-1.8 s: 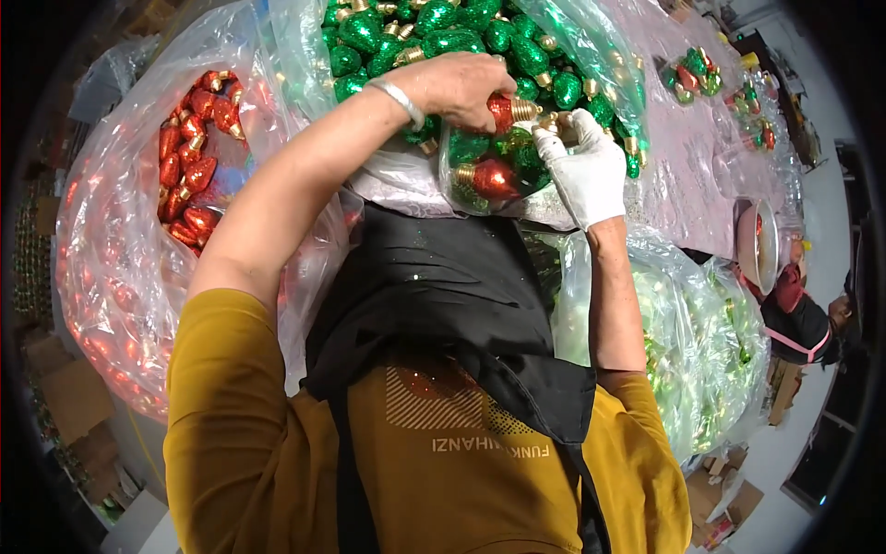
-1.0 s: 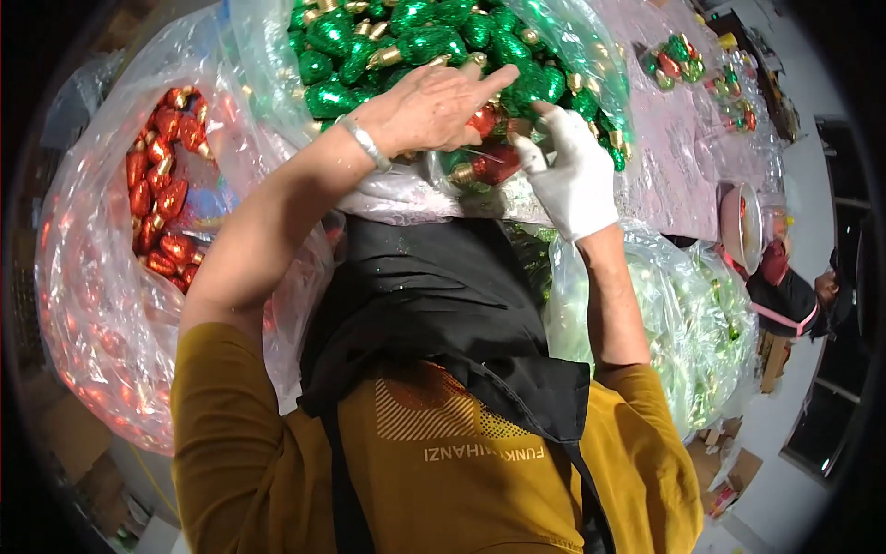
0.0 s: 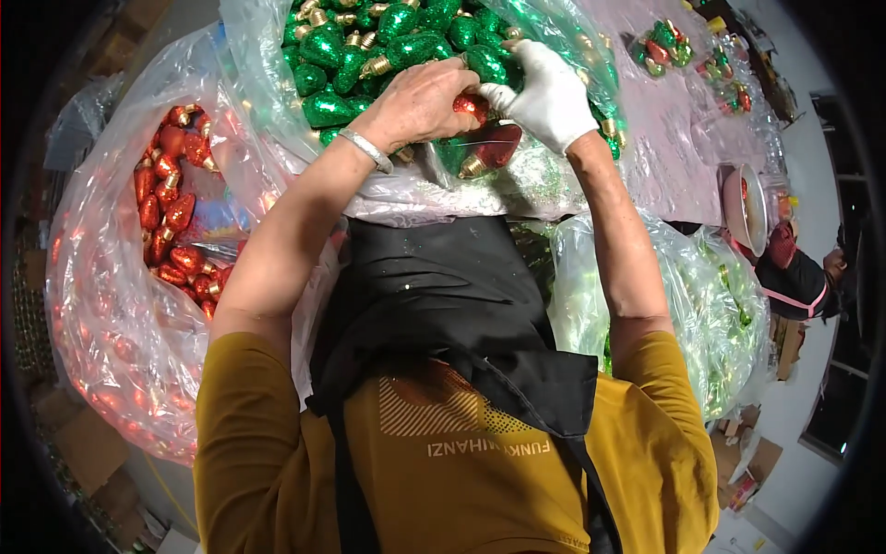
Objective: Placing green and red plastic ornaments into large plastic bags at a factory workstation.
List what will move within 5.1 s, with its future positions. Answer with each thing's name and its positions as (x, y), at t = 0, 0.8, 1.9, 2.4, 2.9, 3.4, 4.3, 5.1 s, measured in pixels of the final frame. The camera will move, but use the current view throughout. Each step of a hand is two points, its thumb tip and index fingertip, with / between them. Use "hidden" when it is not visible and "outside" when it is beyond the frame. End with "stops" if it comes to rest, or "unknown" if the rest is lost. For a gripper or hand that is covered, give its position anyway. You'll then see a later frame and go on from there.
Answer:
clear plastic tub of mixed ornaments: (478, 141) (490, 138) (483, 142) (476, 141) (468, 139) (490, 124) (475, 139) (647, 70)
red glitter bulb ornament: (471, 107) (467, 110) (459, 108) (462, 95) (462, 95) (485, 94) (461, 114) (658, 46)
dark green glitter bulb ornament: (489, 65) (503, 111) hidden hidden hidden hidden hidden hidden
lime green glitter bulb ornament: hidden hidden (490, 93) (488, 123) (477, 109) (492, 133) (484, 126) hidden
left hand: (474, 117)/(469, 82) (466, 113)/(492, 78) (445, 157)/(455, 124) (440, 153)/(438, 129) (461, 102)/(462, 85) (482, 118)/(492, 72) (475, 142)/(495, 81) (224, 136)/(226, 125)
right hand: (487, 85)/(511, 45) (614, 207)/(627, 193) (498, 119)/(490, 63) (502, 133)/(523, 103) (497, 129)/(503, 99) (516, 110)/(520, 101) (503, 154)/(517, 142) (660, 63)/(670, 66)

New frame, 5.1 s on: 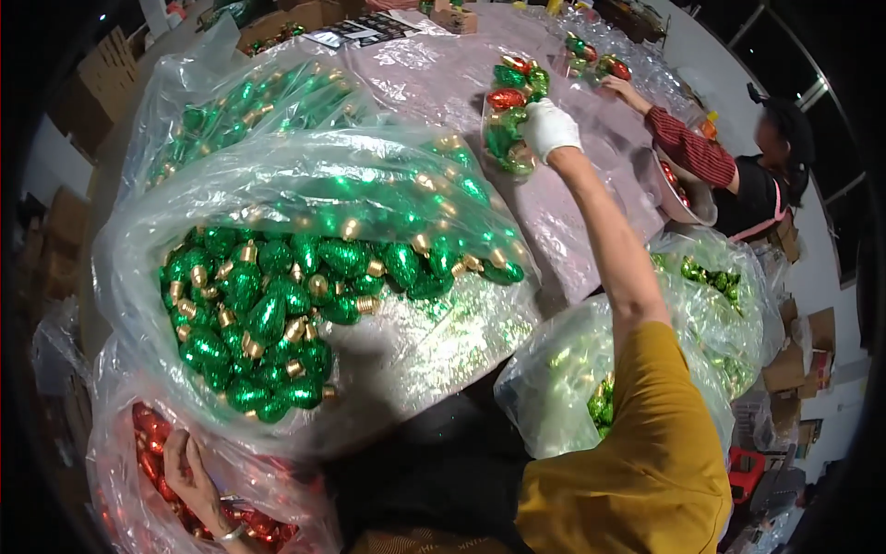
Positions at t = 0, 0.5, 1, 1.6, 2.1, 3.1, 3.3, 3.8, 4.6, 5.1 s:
clear plastic tub of mixed ornaments: (511, 127) (509, 65) (509, 65) (509, 65) (509, 65) (509, 65) (509, 65) (509, 65) hidden hidden
red glitter bulb ornament: (505, 100) (498, 58) (498, 58) hidden hidden hidden hidden hidden hidden hidden
clear plastic tub: (579, 94) (540, 94) (544, 224) (364, 375) (354, 398) (369, 384) (369, 384) (369, 384) (360, 370) (367, 366)
red glitter bulb ornament: hidden hidden hidden hidden hidden (271, 452) (303, 388) (355, 430) hidden hidden
dark green glitter bulb ornament: hidden hidden hidden hidden hidden (228, 397) (288, 336) (331, 417) hidden hidden
lime green glitter bulb ornament: hidden hidden hidden hidden hidden (595, 366) (395, 427) (380, 429) hidden hidden
left hand: (188, 445)/(184, 434) (176, 415)/(175, 411) (183, 490)/(174, 484) (225, 488)/(210, 488) (270, 338)/(242, 305) (272, 392)/(225, 373) (320, 347)/(288, 330) (315, 401)/(299, 377) (350, 408)/(344, 397) (352, 397)/(342, 385)
right hand: (516, 122)/(528, 115) (534, 89)/(548, 84) (547, 275)/(548, 260) (383, 390)/(388, 377) (385, 412)/(378, 398) (580, 379)/(608, 344) (408, 423)/(406, 386) (414, 402)/(414, 386) (376, 346)/(374, 338) (398, 357)/(396, 342)

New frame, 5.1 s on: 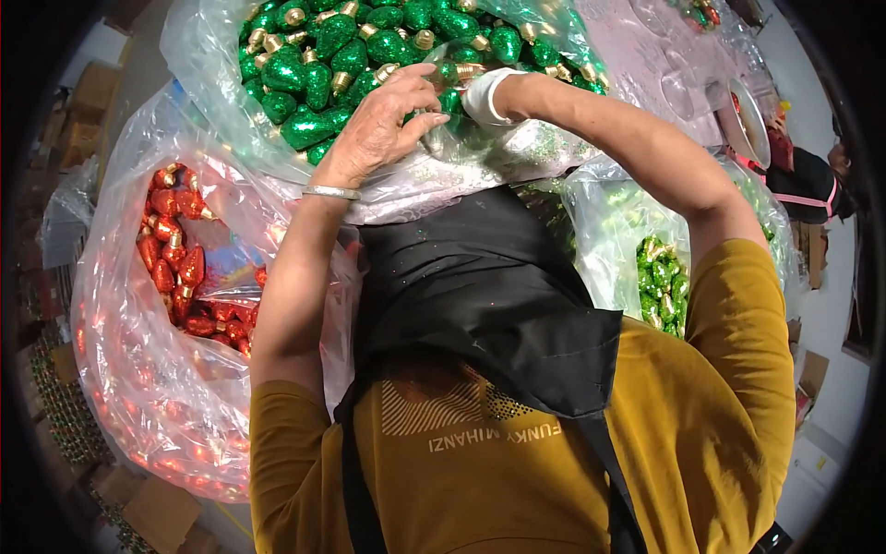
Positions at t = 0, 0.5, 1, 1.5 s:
clear plastic tub: (462, 100) (466, 96) (471, 101) (482, 99)
left hand: (442, 119)/(435, 106) (444, 117)/(440, 104) (451, 112)/(446, 102) (462, 111)/(453, 103)
right hand: (482, 121)/(480, 112) (455, 108)/(454, 102) (474, 122)/(475, 114) (471, 112)/(466, 102)

